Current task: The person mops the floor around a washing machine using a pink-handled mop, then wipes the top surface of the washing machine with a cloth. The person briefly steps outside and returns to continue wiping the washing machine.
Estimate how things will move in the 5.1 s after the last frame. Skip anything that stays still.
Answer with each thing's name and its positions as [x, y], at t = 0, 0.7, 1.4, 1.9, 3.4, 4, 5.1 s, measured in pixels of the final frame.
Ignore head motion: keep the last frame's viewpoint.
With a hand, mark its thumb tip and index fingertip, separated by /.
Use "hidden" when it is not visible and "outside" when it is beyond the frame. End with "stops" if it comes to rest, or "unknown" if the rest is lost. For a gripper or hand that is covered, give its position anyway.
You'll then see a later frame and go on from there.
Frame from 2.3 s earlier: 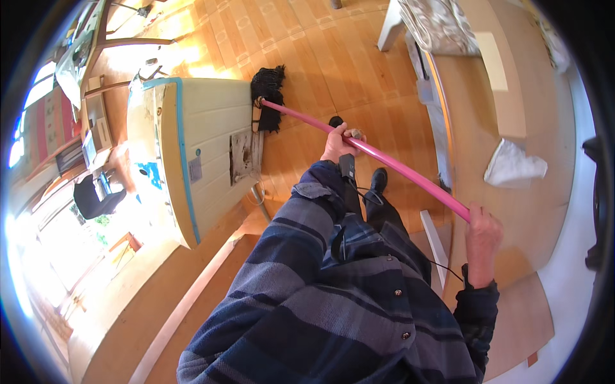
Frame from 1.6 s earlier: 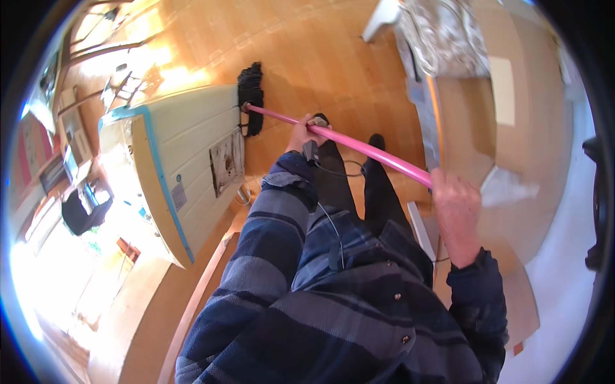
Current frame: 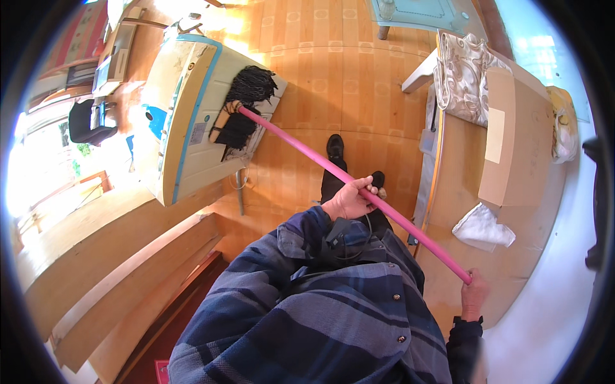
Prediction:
pink-handled mop: [325, 164] [329, 160] [318, 148] [290, 199] [307, 213] [332, 191] [313, 173]
left hand: [369, 175]/[369, 186] [363, 170]/[364, 176] [338, 143]/[340, 154] [313, 203]/[314, 210] [326, 207]/[328, 211] [363, 186]/[366, 191] [326, 169]/[327, 173]
right hand: [469, 275]/[471, 273] [468, 264]/[469, 262] [476, 266]/[478, 266] [460, 288]/[461, 287] [473, 282]/[474, 283] [521, 261]/[522, 255] [463, 257]/[465, 260]

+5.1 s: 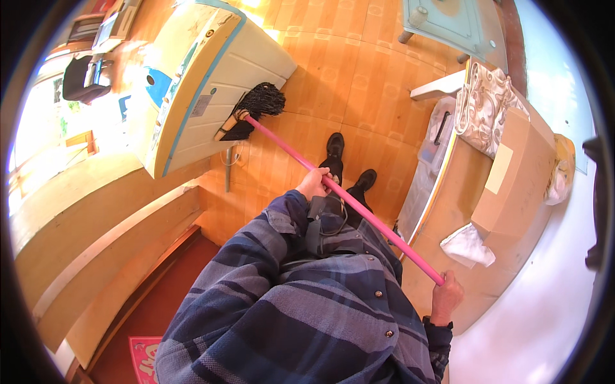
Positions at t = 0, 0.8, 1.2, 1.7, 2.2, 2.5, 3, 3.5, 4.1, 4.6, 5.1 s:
pink-handled mop: [316, 172] [324, 194] [323, 175] [306, 179] [308, 197] [320, 186] [308, 173] [323, 196] [315, 160] [300, 157] [314, 136]
left hand: [327, 168]/[328, 173] [342, 197]/[343, 201] [334, 173]/[334, 176] [315, 175]/[316, 177] [320, 193]/[321, 195] [332, 185]/[332, 187] [316, 169]/[316, 171] [335, 194]/[335, 195] [320, 154]/[318, 158] [301, 153]/[299, 158] [325, 137]/[324, 141]
right hand: [444, 275]/[446, 278] [451, 281]/[453, 282] [455, 277]/[457, 279] [453, 257]/[453, 254] [455, 270]/[456, 266] [453, 283]/[454, 280] [449, 268]/[450, 260] [462, 285]/[464, 277] [463, 240]/[464, 232] [453, 208]/[451, 200] [475, 226]/[473, 213]

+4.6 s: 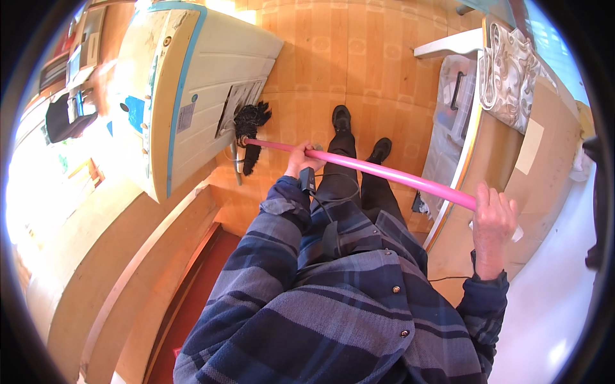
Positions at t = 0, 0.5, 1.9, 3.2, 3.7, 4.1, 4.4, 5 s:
pink-handled mop: [307, 152] [319, 124] [329, 69] outside outside outside hidden outside
left hand: [308, 139]/[306, 145] [332, 118]/[330, 123] [353, 72]/[354, 75] outside outside unknown
right hand: [485, 197]/[483, 190] [507, 217]/[506, 204] [542, 131]/[541, 129] unknown

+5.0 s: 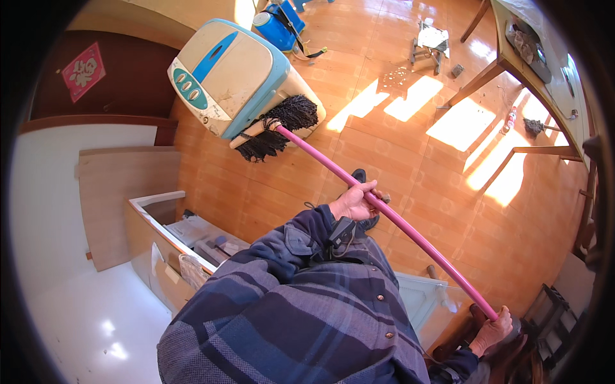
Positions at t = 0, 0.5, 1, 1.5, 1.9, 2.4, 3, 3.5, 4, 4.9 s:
pink-handled mop: [346, 178] [347, 159] [345, 162] [357, 185] [364, 201] [356, 200] [349, 195] [368, 185] [381, 177] [352, 205]
left hand: [375, 181]/[376, 191] [361, 164]/[363, 168] [356, 172]/[357, 176] [374, 195]/[372, 198] [385, 208]/[386, 213] [398, 217]/[401, 222] [385, 213]/[387, 221] [389, 197]/[390, 204] [385, 182]/[387, 187] [383, 213]/[385, 222]
right hand: [499, 314]/[503, 307] [505, 265]/[506, 268] [436, 251]/[445, 247] [466, 289]/[467, 286] [470, 301]/[471, 299] [460, 294]/[459, 293] [436, 304]/[434, 303] [452, 280]/[450, 280] [463, 273]/[464, 274] [452, 319]/[453, 316]

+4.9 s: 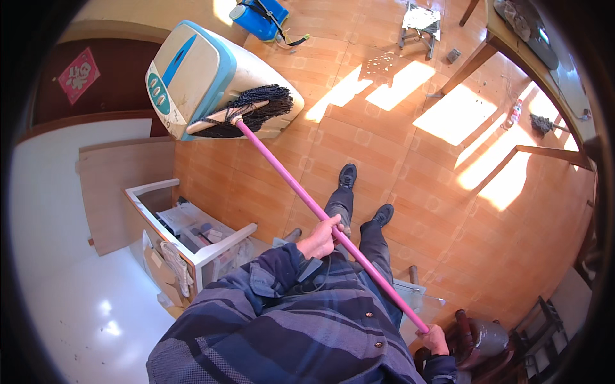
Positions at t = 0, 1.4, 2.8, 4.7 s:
pink-handled mop: [309, 203] [312, 196] [326, 184] [334, 192]
left hand: [338, 214]/[339, 223] [329, 205]/[330, 212] [338, 195]/[338, 202] [355, 205]/[356, 211]
right hand: [416, 333]/[418, 330] [377, 303]/[383, 298] [373, 290]/[378, 278] [385, 309]/[392, 296]

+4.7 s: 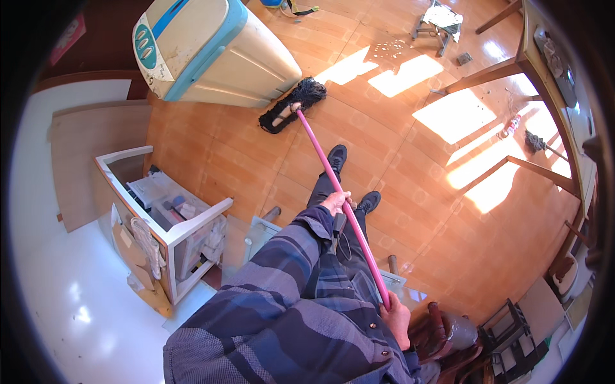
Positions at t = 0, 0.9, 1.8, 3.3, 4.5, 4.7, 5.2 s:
pink-handled mop: [331, 175] [320, 174] [312, 111] [391, 74] [386, 81] [395, 100] [388, 101]
left hand: [348, 190]/[348, 196] [343, 190]/[344, 199] [340, 108]/[344, 113] [475, 65]/[482, 75] [397, 96]/[401, 100] [414, 109]/[417, 114] [440, 113]/[444, 119]
right hand: [378, 303]/[386, 290] [395, 296]/[397, 277] [455, 118]/[447, 106] [568, 175]/[568, 173] [528, 152]/[534, 153] [526, 183]/[530, 185] [519, 195]/[523, 196]

